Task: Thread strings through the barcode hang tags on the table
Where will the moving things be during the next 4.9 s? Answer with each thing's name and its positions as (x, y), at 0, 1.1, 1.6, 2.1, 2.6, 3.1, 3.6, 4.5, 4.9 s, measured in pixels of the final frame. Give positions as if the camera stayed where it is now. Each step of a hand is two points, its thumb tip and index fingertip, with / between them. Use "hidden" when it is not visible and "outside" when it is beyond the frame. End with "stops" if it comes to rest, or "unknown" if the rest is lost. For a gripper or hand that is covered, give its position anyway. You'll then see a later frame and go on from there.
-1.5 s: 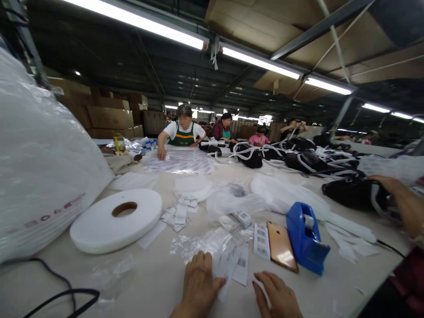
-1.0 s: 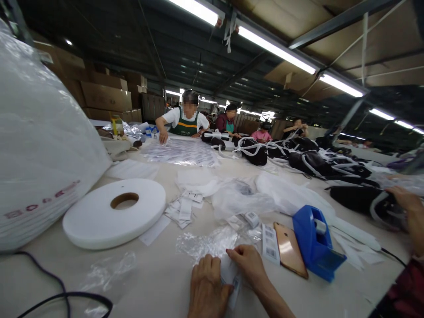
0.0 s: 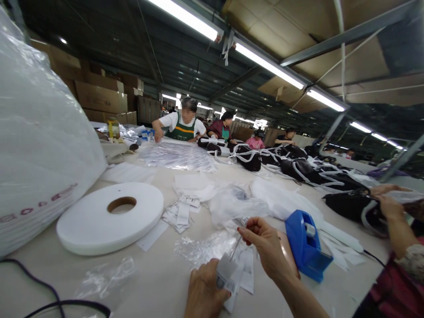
white barcode hang tag with string: (229, 276) (224, 312) (208, 294) (194, 278) (147, 255) (143, 256) (146, 253) (176, 263) (173, 262)
small clear plastic sleeve: hidden hidden hidden hidden (183, 249) (181, 249) (175, 256) (193, 255) (193, 261)
left hand: (224, 293)/(224, 273) outside/(231, 315) unknown

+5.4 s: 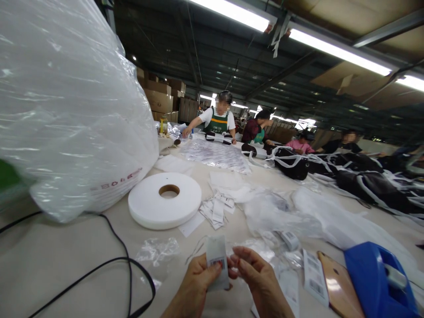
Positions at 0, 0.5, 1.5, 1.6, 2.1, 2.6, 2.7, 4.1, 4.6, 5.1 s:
white barcode hang tag with string: (217, 262) (212, 258) (215, 260) (214, 261) (215, 262) (216, 263) (217, 263) (221, 265) (223, 270) (224, 295)
small clear plastic sleeve: (235, 269) (233, 276) (226, 292) (225, 293) (223, 298) (221, 301) (221, 301) (224, 300) (225, 292) (226, 306)
left hand: (227, 261)/(233, 263) (221, 257)/(226, 252) (220, 265)/(220, 261) (220, 265)/(220, 261) (220, 266)/(222, 261) (222, 267)/(225, 262) (223, 267)/(226, 262) (228, 266)/(230, 264) (230, 270)/(233, 265) (224, 261)/(226, 257)
right hand: (238, 259)/(235, 254) (238, 272)/(242, 283) (229, 298)/(223, 297) (228, 300)/(223, 297) (227, 307)/(221, 298) (227, 308)/(221, 303) (227, 309)/(221, 302) (230, 297)/(225, 311) (229, 290)/(226, 305) unknown

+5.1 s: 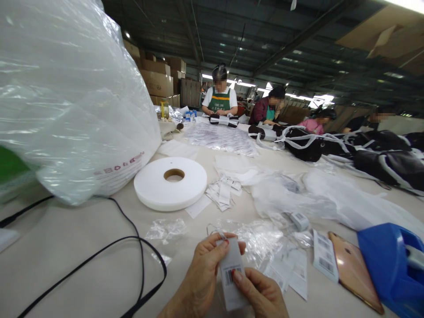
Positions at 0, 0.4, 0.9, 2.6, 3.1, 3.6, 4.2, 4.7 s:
white barcode hang tag with string: (233, 273) (237, 286) (241, 281) hidden hidden outside outside outside
small clear plastic sleeve: (234, 283) (238, 291) (241, 286) hidden hidden outside outside outside
left hand: (232, 241)/(234, 238) (236, 254)/(243, 251) (243, 254)/(235, 259) unknown

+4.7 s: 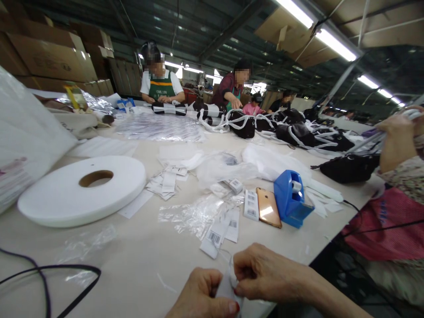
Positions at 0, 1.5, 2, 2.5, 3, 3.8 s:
white barcode hang tag with string: (229, 291) (227, 281) (251, 239) (266, 214) stops
small clear plastic sleeve: (229, 293) (227, 282) (251, 241) (267, 215) stops
small clear plastic sleeve: hidden hidden hidden hidden (191, 222) (193, 234)
right hand: (244, 292)/(246, 293) (233, 295)/(227, 284) unknown

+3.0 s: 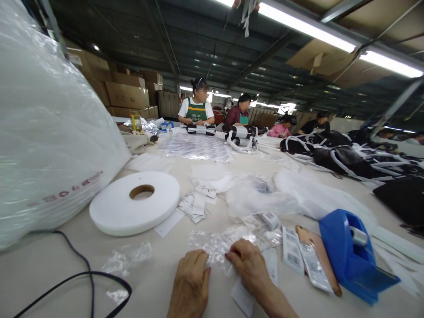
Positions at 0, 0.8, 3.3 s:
white barcode hang tag with string: (243, 297) hidden (268, 287)
small clear plastic sleeve: (220, 256) (229, 280) (266, 296)
left hand: (204, 266)/(210, 258) (223, 274)/(222, 282) (276, 247)/(274, 254)
right hand: (230, 252)/(229, 258) (230, 272)/(222, 283) outside

